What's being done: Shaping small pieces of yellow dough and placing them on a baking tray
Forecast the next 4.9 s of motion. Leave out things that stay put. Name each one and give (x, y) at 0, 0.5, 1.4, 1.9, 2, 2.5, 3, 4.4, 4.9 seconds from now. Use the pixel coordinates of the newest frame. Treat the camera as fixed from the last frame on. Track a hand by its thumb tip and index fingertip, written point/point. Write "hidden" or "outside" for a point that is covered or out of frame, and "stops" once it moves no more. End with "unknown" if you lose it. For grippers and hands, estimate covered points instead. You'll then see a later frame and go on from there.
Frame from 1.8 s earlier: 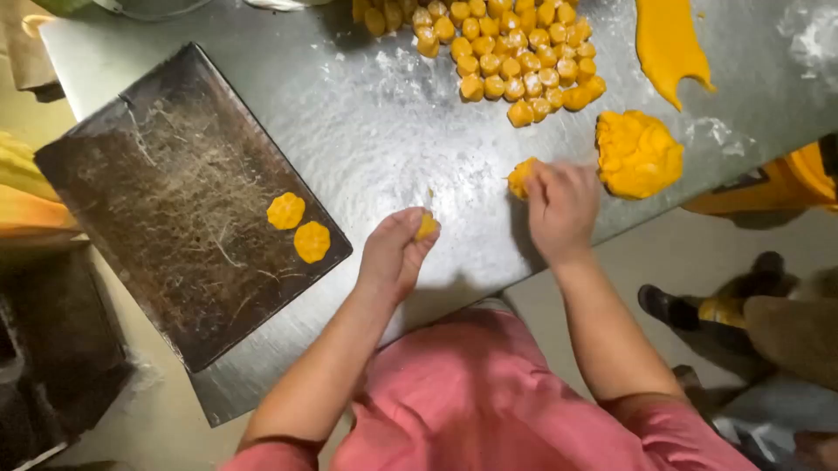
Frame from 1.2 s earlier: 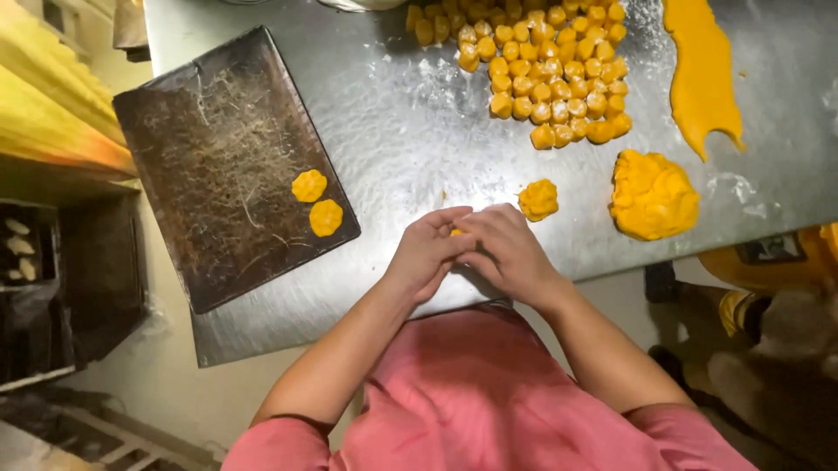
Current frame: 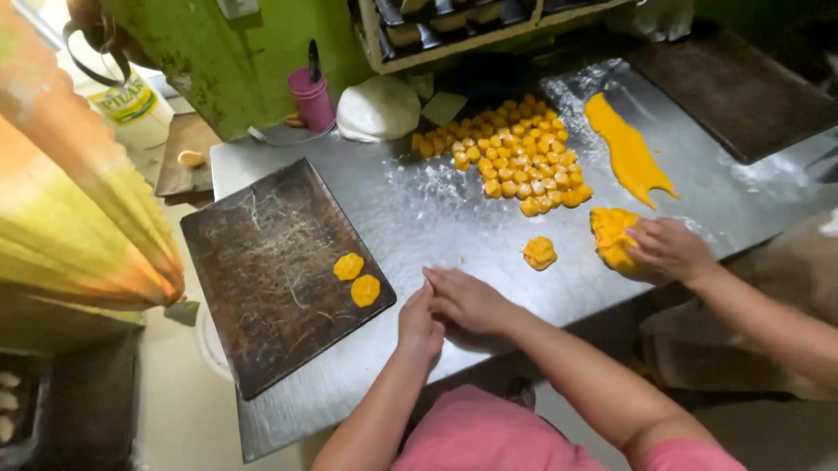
small yellow dough piece: (435, 299) (455, 287) (453, 276) (420, 288) (413, 289) (420, 291) (427, 291) (324, 251) (324, 251)
left hand: (430, 281)/(436, 279) (456, 287)/(446, 275) (469, 280)/(452, 257) (422, 298)/(413, 270) (413, 297)/(410, 275) (420, 301)/(411, 282) (439, 296)/(424, 280) (428, 171)/(421, 143) (435, 169)/(428, 169)
right hand: (431, 304)/(423, 272) (464, 300)/(461, 276) (473, 279)/(473, 280) (428, 295)/(425, 295) (424, 301)/(419, 281) (431, 307)/(426, 291) (443, 294)/(439, 291) (534, 271)/(531, 260) (598, 239)/(598, 230)

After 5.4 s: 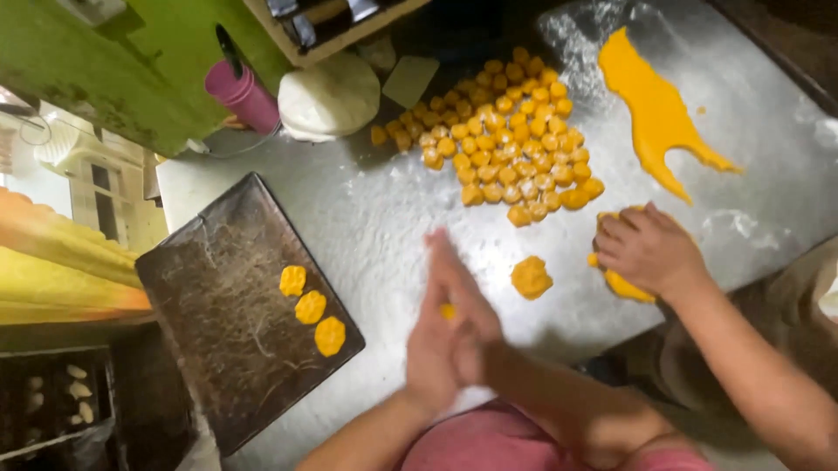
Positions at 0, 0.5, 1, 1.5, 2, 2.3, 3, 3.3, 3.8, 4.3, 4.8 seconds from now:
small yellow dough piece: (448, 311) (406, 444) outside (483, 404) (397, 301) (411, 330) (440, 369) (420, 359) (375, 384) (369, 402) (403, 385)
left hand: (435, 314)/(420, 256) outside/(389, 411) outside/(324, 420) (492, 419)/(450, 313) (414, 309)/(393, 274) (425, 329)/(422, 291) (446, 357)/(418, 304) (432, 359)/(418, 338) (387, 389)/(387, 356) (375, 415)/(375, 393) (416, 392)/(408, 372)
right hand: (645, 209)/(630, 211) (383, 452)/(419, 341) outside/(423, 449) (513, 431)/(450, 328) (410, 313)/(402, 277) (402, 362)/(402, 325) (422, 402)/(416, 370) (432, 367)/(429, 352) (399, 383)/(390, 355) (395, 403)/(393, 375) (418, 397)/(424, 395)

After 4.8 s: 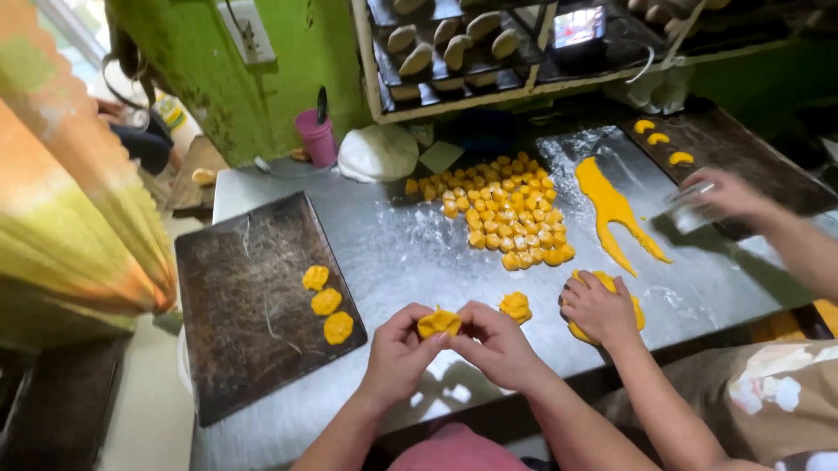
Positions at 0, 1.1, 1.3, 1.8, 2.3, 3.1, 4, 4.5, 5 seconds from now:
small yellow dough piece: (439, 323) (286, 296) (276, 295) (314, 253) (303, 256) stops
small yellow dough piece: hidden hidden hidden hidden hidden (486, 269) (370, 416) (429, 388) (430, 353)
left hand: (445, 336)/(439, 321) (301, 300)/(298, 282) (290, 304)/(287, 286) (318, 252)/(317, 239) (390, 204)/(388, 197) (472, 307)/(473, 294) (411, 412)/(412, 380) (439, 387)/(433, 362) (422, 367)/(408, 345)
right hand: (447, 337)/(450, 339) (317, 304)/(314, 297) (296, 306)/(299, 301) (387, 326)/(393, 308) (482, 324)/(479, 309) (473, 312)/(474, 306) (424, 423)/(422, 405) (457, 391)/(448, 370) (435, 373)/(430, 360)

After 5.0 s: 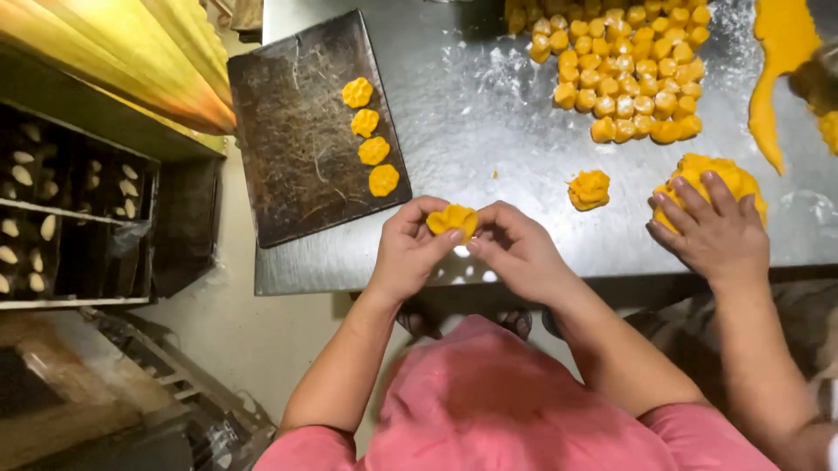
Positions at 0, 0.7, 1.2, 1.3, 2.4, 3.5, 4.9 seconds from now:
small yellow dough piece: (452, 222) (352, 159) (335, 139) (342, 140) (361, 64) (348, 60) (348, 60)
small yellow dough piece: hidden hidden hidden hidden hidden (574, 106) (520, 232)
left hand: (459, 232)/(449, 206) (359, 171)/(362, 143) (333, 149)/(336, 126) (336, 151)/(340, 128) (355, 55)/(355, 45) (573, 106)/(573, 88) (514, 228)/(515, 217)
right hand: (471, 241)/(469, 226) (363, 169)/(366, 151) (343, 153)/(344, 143) (345, 159)/(348, 152) (469, 207)/(466, 205) (608, 137)/(617, 118) (529, 239)/(533, 224)

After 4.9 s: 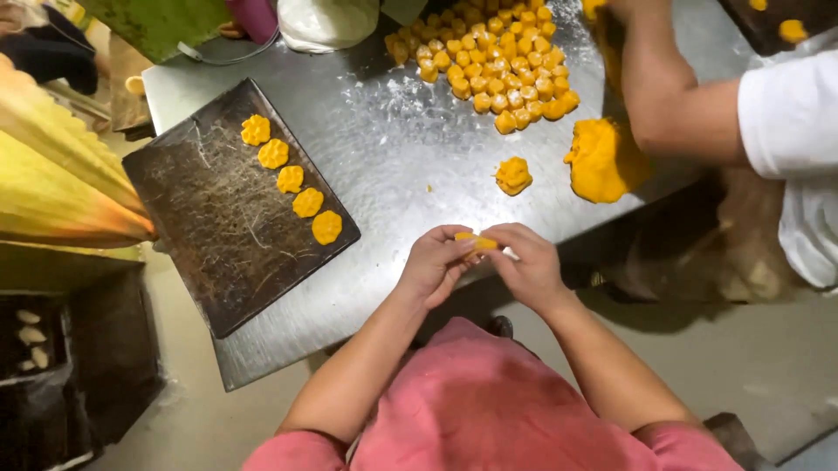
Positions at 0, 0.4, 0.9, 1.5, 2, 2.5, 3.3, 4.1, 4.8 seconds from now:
small yellow dough piece: (475, 242) (414, 258) (410, 264) (382, 276) (360, 286) (389, 266) (321, 285) (377, 272) (357, 258)
left hand: (469, 241)/(465, 230) (410, 237)/(417, 237) (414, 266)/(418, 216) (271, 343)/(273, 248) (371, 298)/(372, 254) (397, 267)/(382, 248) (334, 290)/(331, 268) (391, 280)/(382, 248) (363, 264)/(344, 243)
right hand: (486, 246)/(485, 231) (504, 184)/(513, 160) (430, 254)/(416, 188) (289, 421)/(273, 321) (360, 312)/(330, 223) (404, 276)/(394, 256) (347, 293)/(342, 267) (397, 279)/(387, 253) (376, 266)/(372, 256)

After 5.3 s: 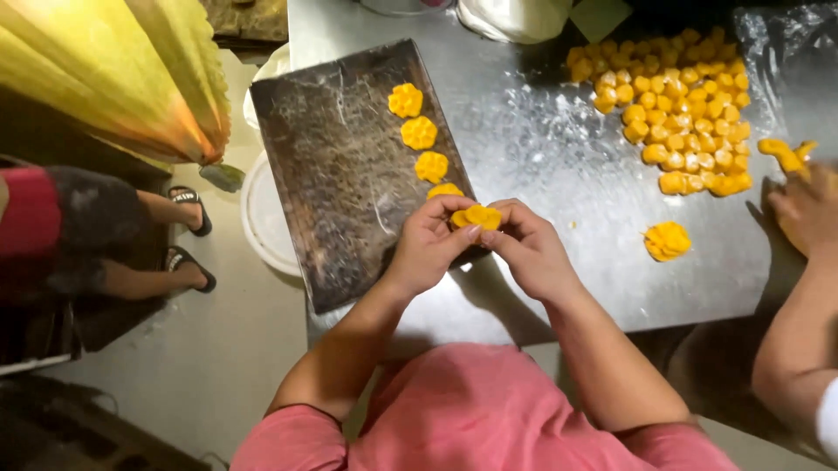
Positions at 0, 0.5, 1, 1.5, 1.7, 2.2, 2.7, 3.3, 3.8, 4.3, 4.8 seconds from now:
small yellow dough piece: (477, 218) (403, 67) (391, 65) stops
small yellow dough piece: hidden hidden hidden (583, 171) (603, 218) (610, 273) (598, 248) (568, 256) (580, 274) (595, 295) (613, 320)
left hand: (477, 228)/(473, 202) (401, 66)/(397, 48) (576, 84)/(578, 74) (582, 159)/(583, 166) (591, 207)/(590, 204) (607, 268)/(600, 255) (602, 251)/(596, 241) (573, 257)/(556, 238) (590, 289)/(581, 239) (577, 328)/(575, 259) (607, 331)/(600, 280)
right hand: (481, 235)/(480, 227) (562, 271)/(579, 243) (542, 232)/(587, 195) (605, 189)/(609, 162) (620, 223)/(613, 206) (623, 291)/(634, 265) (685, 279)/(687, 276) (654, 259)/(659, 230) (578, 310)/(598, 275) (570, 320)/(568, 312) (605, 353)/(623, 321)

